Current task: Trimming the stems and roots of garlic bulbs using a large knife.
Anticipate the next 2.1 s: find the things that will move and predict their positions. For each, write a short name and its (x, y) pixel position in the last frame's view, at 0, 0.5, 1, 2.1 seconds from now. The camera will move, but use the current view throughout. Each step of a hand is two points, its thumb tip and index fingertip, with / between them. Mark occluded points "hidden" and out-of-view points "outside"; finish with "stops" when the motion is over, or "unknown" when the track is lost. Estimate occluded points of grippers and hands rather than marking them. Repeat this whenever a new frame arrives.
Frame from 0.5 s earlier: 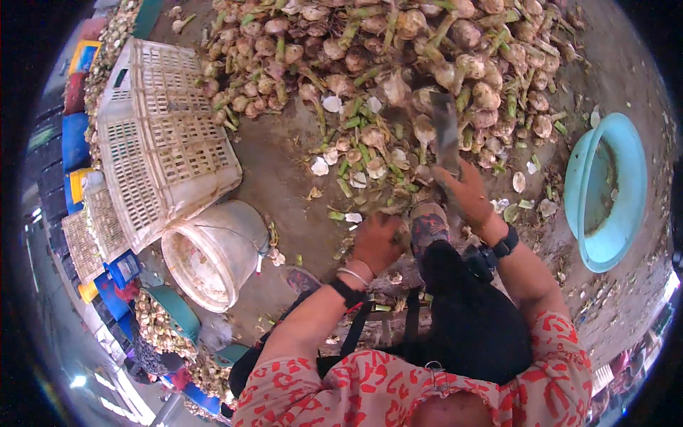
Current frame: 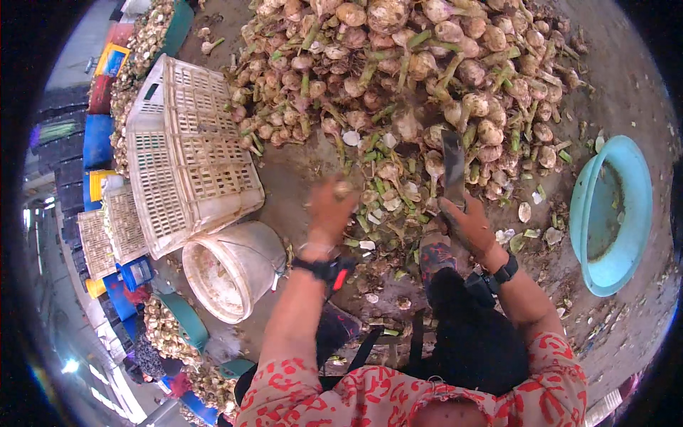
large knife: (454, 171) (459, 167) (428, 182) (400, 240)
garlic bulb with stem: (388, 172) (388, 172) (397, 186) (397, 212)
left hand: (349, 196)/(334, 178) (362, 196)/(331, 173) (392, 196)/(387, 178) (407, 248)/(383, 198)
right hand: (443, 203)/(452, 190) (443, 202)/(446, 190) (427, 204)/(434, 190) (436, 251)/(439, 217)

